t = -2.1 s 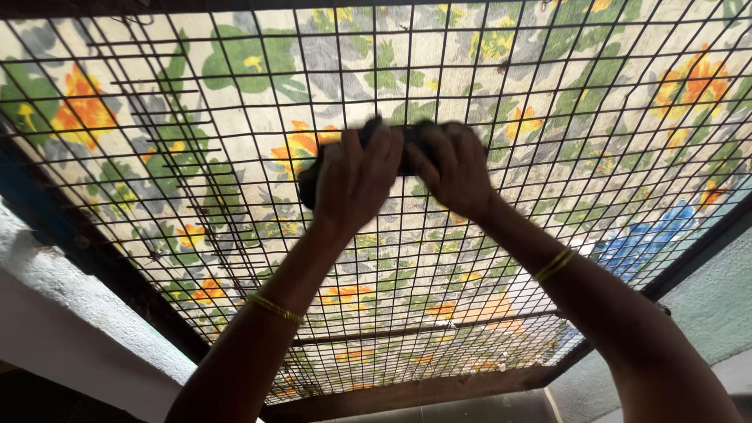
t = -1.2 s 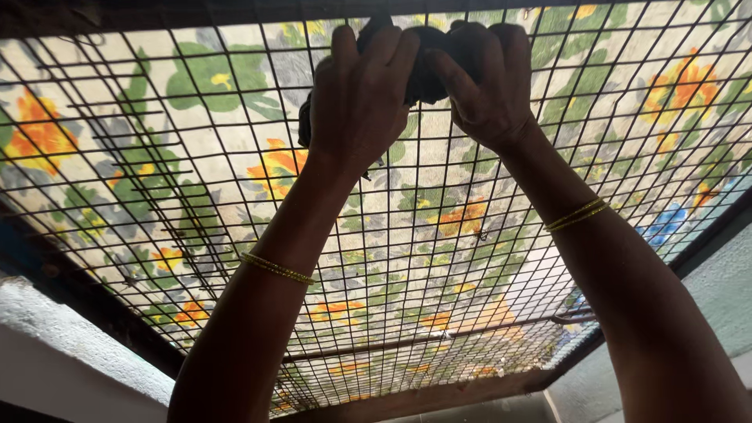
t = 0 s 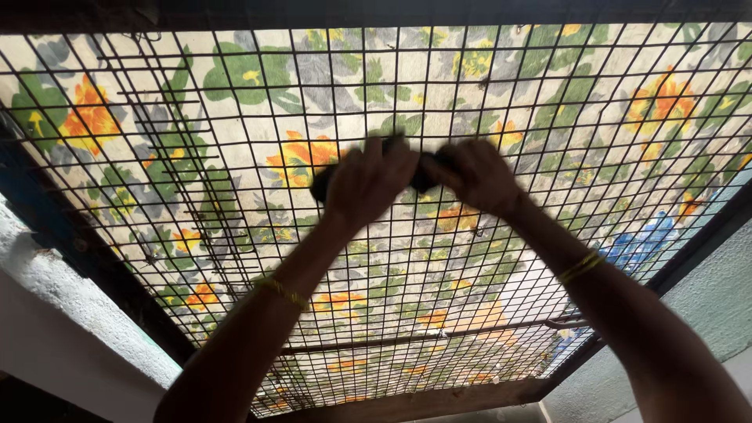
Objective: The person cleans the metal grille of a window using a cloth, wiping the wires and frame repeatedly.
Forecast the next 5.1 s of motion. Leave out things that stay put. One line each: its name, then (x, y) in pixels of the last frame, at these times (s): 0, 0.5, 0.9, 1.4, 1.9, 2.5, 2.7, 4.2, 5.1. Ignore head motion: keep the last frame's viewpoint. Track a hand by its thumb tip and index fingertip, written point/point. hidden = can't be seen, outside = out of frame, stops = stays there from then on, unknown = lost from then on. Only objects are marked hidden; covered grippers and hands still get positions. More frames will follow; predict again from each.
dark cleaning cloth: (411, 170) (423, 92) (418, 141) (395, 246) (409, 86) (402, 151) (398, 173) (401, 149) (393, 239)
left hand: (395, 163)/(399, 158) (404, 94)/(421, 65) (405, 146)/(414, 127) (395, 253)/(398, 241) (391, 79)/(401, 61) (398, 164)/(408, 142) (401, 191)/(408, 172) (389, 164)/(402, 137) (389, 255)/(393, 239)
right hand: (441, 172)/(421, 160) (459, 101)/(443, 85) (439, 155)/(436, 144) (424, 252)/(413, 248) (443, 92)/(433, 71) (427, 171)/(431, 160) (425, 198)/(433, 187) (439, 156)/(432, 151) (424, 250)/(418, 247)

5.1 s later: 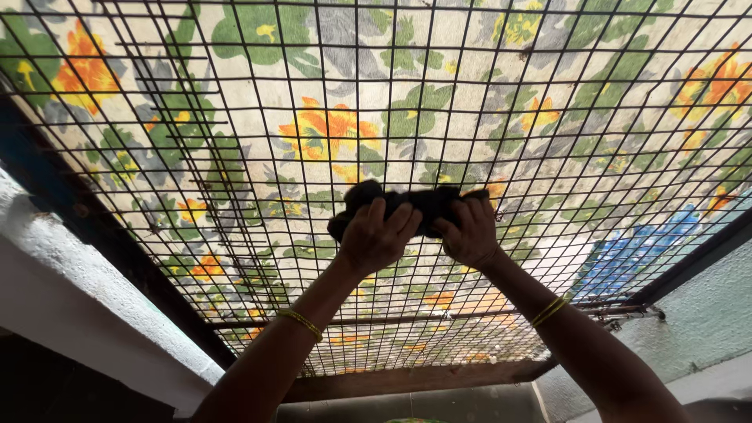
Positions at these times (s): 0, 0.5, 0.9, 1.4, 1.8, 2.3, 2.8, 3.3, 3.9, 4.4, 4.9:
dark cleaning cloth: (411, 210) (407, 130) (421, 93) (415, 139) (413, 217) (397, 270) (436, 58) (432, 90) (413, 231) (396, 176) (253, 51)
left hand: (406, 226)/(412, 210) (413, 136)/(420, 119) (407, 104)/(420, 81) (410, 145)/(419, 126) (409, 227)/(411, 215) (393, 280)/(398, 270) (426, 49)/(422, 44) (417, 101)/(431, 77) (410, 244)/(414, 232) (389, 167)/(388, 166) (232, 45)/(233, 36)
right hand: (441, 223)/(437, 219) (461, 149)/(459, 134) (466, 103)/(462, 78) (466, 155)/(460, 125) (446, 228)/(447, 212) (428, 279)/(421, 264) (485, 50)/(488, 41) (489, 101)/(485, 72) (450, 240)/(447, 228) (438, 177)/(432, 162) (311, 76)/(299, 28)

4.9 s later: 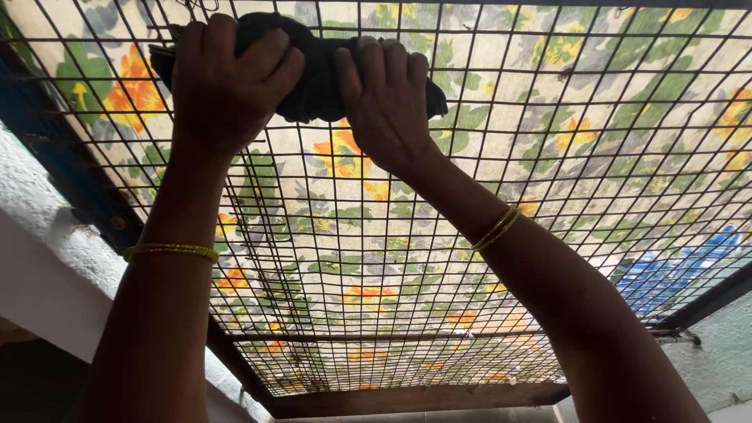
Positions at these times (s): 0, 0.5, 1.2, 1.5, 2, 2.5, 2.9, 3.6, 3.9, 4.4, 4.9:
dark cleaning cloth: (301, 71) (233, 120) (234, 225) (267, 227) (436, 229) (590, 224) (556, 182) outside outside outside outside
left hand: (283, 65)/(284, 56) (209, 123)/(208, 118) (219, 237)/(204, 231) (257, 250)/(247, 244) (423, 256)/(431, 236) (606, 258)/(614, 248) (535, 222)/(546, 194) outside outside outside (741, 227)/(728, 228)
right hand: (354, 92)/(346, 46) (280, 147)/(268, 104) (252, 232)/(228, 215) (297, 235)/(277, 219) (461, 234)/(449, 217) (627, 231)/(631, 211) (566, 147)/(573, 135) outside outside outside (724, 266)/outside

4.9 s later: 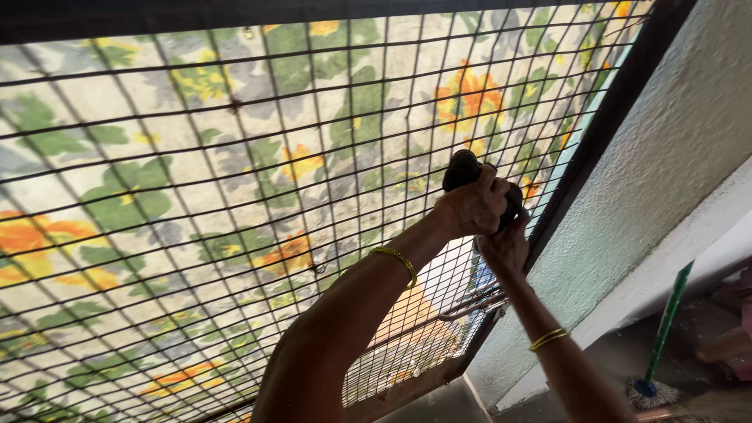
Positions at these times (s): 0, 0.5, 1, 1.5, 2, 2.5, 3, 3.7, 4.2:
dark cleaning cloth: (485, 194) (424, 218) (310, 229) (68, 267) (99, 375) outside outside outside outside
left hand: (469, 205)/(463, 208) (412, 232)/(402, 236) (296, 247)/(286, 252) (25, 296)/(18, 303) (69, 417)/(66, 420) outside outside outside outside
right hand: (480, 234)/(519, 208) (410, 256)/(448, 233) (307, 283)/(342, 250) (147, 303)/(144, 282) (171, 362)/(147, 362) outside outside outside outside

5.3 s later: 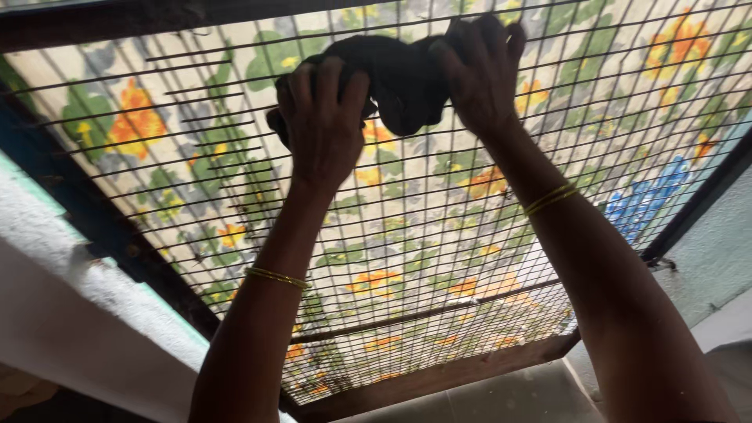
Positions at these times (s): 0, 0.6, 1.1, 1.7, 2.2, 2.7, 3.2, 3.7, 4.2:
dark cleaning cloth: (394, 80) (435, 210) (519, 89) (595, 80) (590, 159) outside (647, 171) outside (680, 182)
left hand: (350, 97)/(359, 77) (430, 218)/(430, 208) (520, 116)/(520, 103) (603, 82)/(594, 80) (596, 188)/(590, 183) outside (648, 184)/(654, 172) outside (679, 205)/(691, 198)
right hand: (444, 67)/(442, 51) (472, 214)/(465, 208) (578, 73)/(583, 59) (649, 49)/(659, 33) (652, 159)/(652, 149) outside (710, 171)/(706, 161) outside (716, 218)/(739, 194)

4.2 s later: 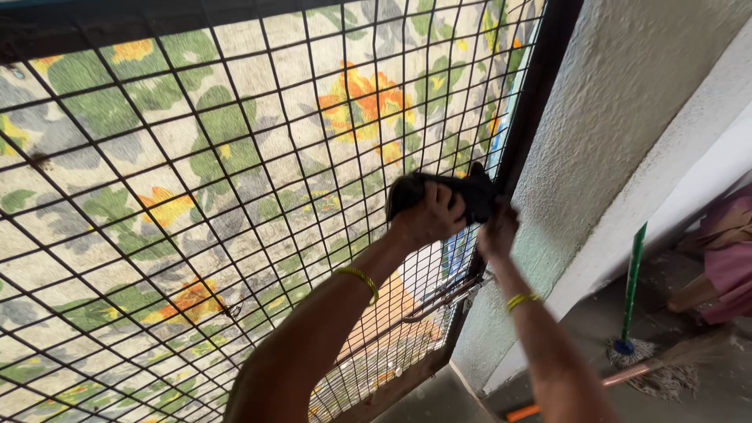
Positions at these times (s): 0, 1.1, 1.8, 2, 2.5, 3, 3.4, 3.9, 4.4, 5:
dark cleaning cloth: (452, 197) (381, 255) (228, 300) (93, 347) outside outside outside outside outside (30, 358)
left hand: (447, 221)/(454, 213) (374, 235)/(364, 248) (172, 340)/(167, 349) (15, 399)/(16, 405) outside outside outside outside outside (45, 380)/outside
right hand: (488, 220)/(496, 198) (374, 314)/(381, 295) (274, 339)/(282, 319) (190, 368)/(185, 353) outside outside/(74, 420) (80, 364)/(35, 361) outside outside (126, 311)/(97, 306)

